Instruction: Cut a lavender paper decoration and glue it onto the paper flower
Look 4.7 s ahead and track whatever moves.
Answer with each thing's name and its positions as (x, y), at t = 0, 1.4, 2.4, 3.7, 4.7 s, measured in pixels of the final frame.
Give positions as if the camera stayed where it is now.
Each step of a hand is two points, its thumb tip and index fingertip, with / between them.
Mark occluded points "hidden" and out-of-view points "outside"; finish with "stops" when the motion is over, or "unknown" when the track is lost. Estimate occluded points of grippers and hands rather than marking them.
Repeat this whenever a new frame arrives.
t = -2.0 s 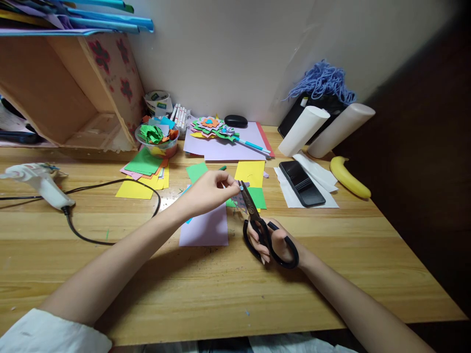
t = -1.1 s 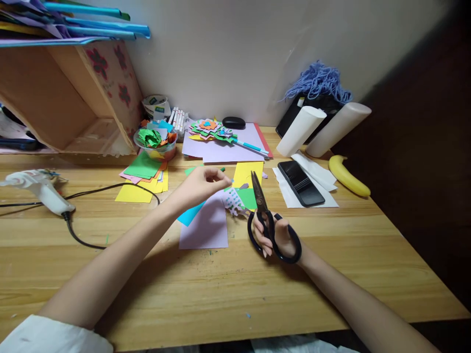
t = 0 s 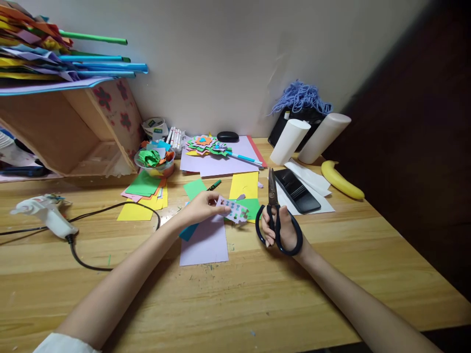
black scissors: (275, 214) (259, 229) (258, 236) (258, 235) (257, 239)
left hand: (230, 210)/(224, 213) (236, 207)/(233, 213) (236, 213)/(230, 221) (233, 206)/(230, 217) (226, 200)/(221, 210)
right hand: (283, 203)/(268, 220) (271, 210)/(249, 240) (275, 227)/(253, 252) (272, 235)/(257, 248) (270, 240)/(260, 252)

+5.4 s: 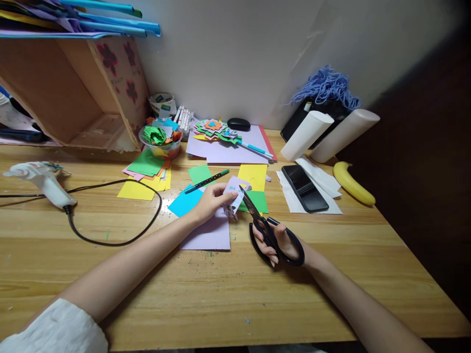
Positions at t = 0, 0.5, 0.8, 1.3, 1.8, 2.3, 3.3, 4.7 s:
lavender paper with bow drawings: (235, 195) (235, 189) (237, 189) (241, 179) (235, 184) (237, 186) (242, 191) (240, 197)
left hand: (240, 193)/(232, 203) (237, 190)/(231, 199) (231, 185)/(227, 192) (245, 204)/(242, 219) (235, 188)/(235, 202) (238, 190)/(235, 206) (236, 188)/(233, 204) (233, 187)/(229, 195)
right hand: (285, 228)/(260, 240) (280, 229)/(262, 239) (280, 233)/(264, 243) (284, 224)/(263, 235) (280, 232)/(261, 243) (281, 232)/(260, 243) (287, 232)/(260, 244) (281, 239)/(264, 251)

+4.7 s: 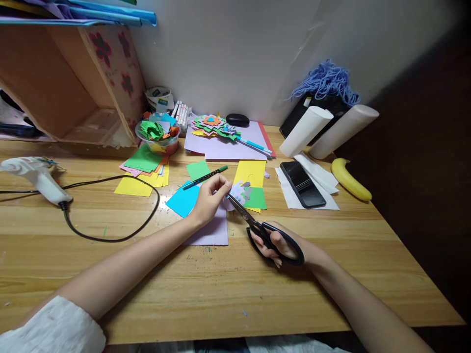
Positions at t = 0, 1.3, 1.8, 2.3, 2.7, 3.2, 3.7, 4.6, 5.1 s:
right hand: (279, 234)/(262, 246) (284, 226)/(259, 239) (284, 227)/(259, 239) (284, 225)/(259, 237) (285, 225)/(259, 238) (281, 225)/(261, 238) (281, 226)/(260, 238) (283, 226)/(261, 240) (286, 224)/(260, 239)

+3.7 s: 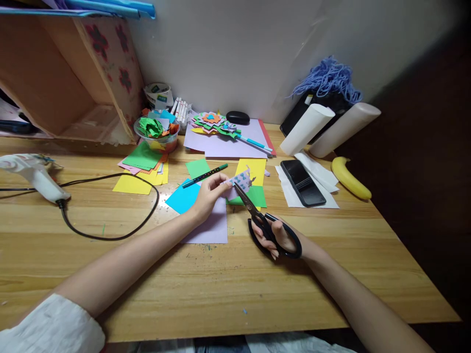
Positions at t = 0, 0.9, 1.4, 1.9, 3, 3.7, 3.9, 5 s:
lavender paper with bow drawings: (240, 183) (242, 188) (241, 189) (240, 190) (241, 189) (240, 191) (239, 192) (234, 194)
right hand: (282, 225)/(261, 236) (284, 225)/(261, 238) (286, 223)/(260, 238) (284, 224)/(262, 237) (288, 226)/(260, 237) (285, 226)/(263, 237) (285, 225)/(261, 237) (274, 230)/(260, 238)

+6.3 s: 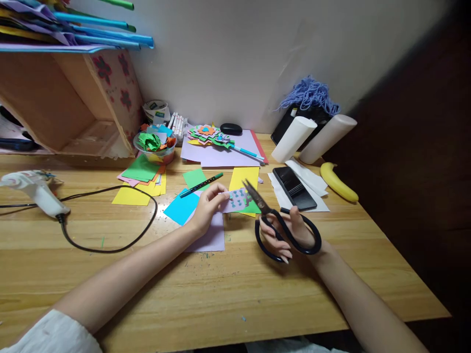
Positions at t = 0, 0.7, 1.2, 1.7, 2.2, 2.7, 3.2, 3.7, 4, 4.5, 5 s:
black scissors: (275, 220) (271, 207) (270, 209) (268, 211) (277, 190) (272, 188) (275, 193) (286, 183) (299, 180) (307, 170) (287, 184)
lavender paper with bow drawings: (237, 200) (252, 209) (254, 206) (248, 204) (242, 242) (242, 236) (247, 213) (248, 216) (248, 216) (253, 219) (263, 188)
left hand: (231, 194)/(226, 199) (252, 214)/(248, 215) (252, 212)/(247, 219) (247, 211)/(242, 215) (236, 237)/(235, 236) (236, 232)/(236, 230) (242, 216)/(236, 216) (243, 216)/(237, 217) (243, 217)/(237, 217) (250, 218)/(242, 220) (262, 189)/(254, 193)
right hand: (290, 208)/(271, 234) (256, 210)/(255, 213) (253, 215)/(254, 219) (250, 218)/(254, 224) (259, 194)/(265, 197) (256, 190)/(261, 194) (258, 199)/(261, 201) (282, 190)/(289, 188) (287, 186)/(303, 182) (288, 176)/(302, 176) (269, 187)/(275, 191)

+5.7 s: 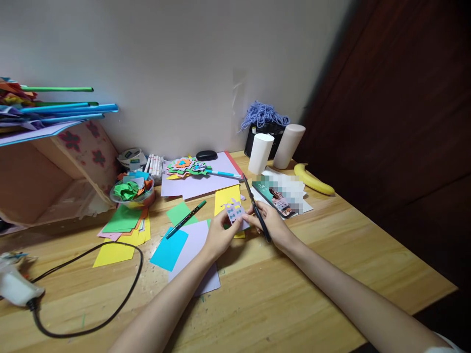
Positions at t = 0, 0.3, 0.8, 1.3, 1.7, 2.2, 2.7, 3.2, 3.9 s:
black scissors: (256, 209) (257, 209) (252, 216) (246, 228) (261, 208) (300, 200) (299, 186) (247, 236) (248, 233)
lavender paper with bow drawings: (236, 214) (239, 209) (222, 199) (226, 197) (214, 188) (222, 194) (221, 193) (224, 192) (229, 195)
left hand: (242, 217)/(242, 214) (242, 217)/(239, 220) (228, 202)/(225, 206) (233, 201)/(231, 208) (223, 194)/(219, 200) (230, 198)/(226, 203) (229, 197)/(226, 202) (229, 198)/(226, 203) (236, 202)/(228, 207)
right hand: (240, 217)/(250, 213) (240, 217)/(250, 214) (254, 204)/(239, 226) (250, 219)/(236, 242) (252, 208)/(255, 216) (291, 203)/(299, 206) (286, 188)/(289, 197) (252, 222)/(235, 250) (253, 223)/(241, 249)

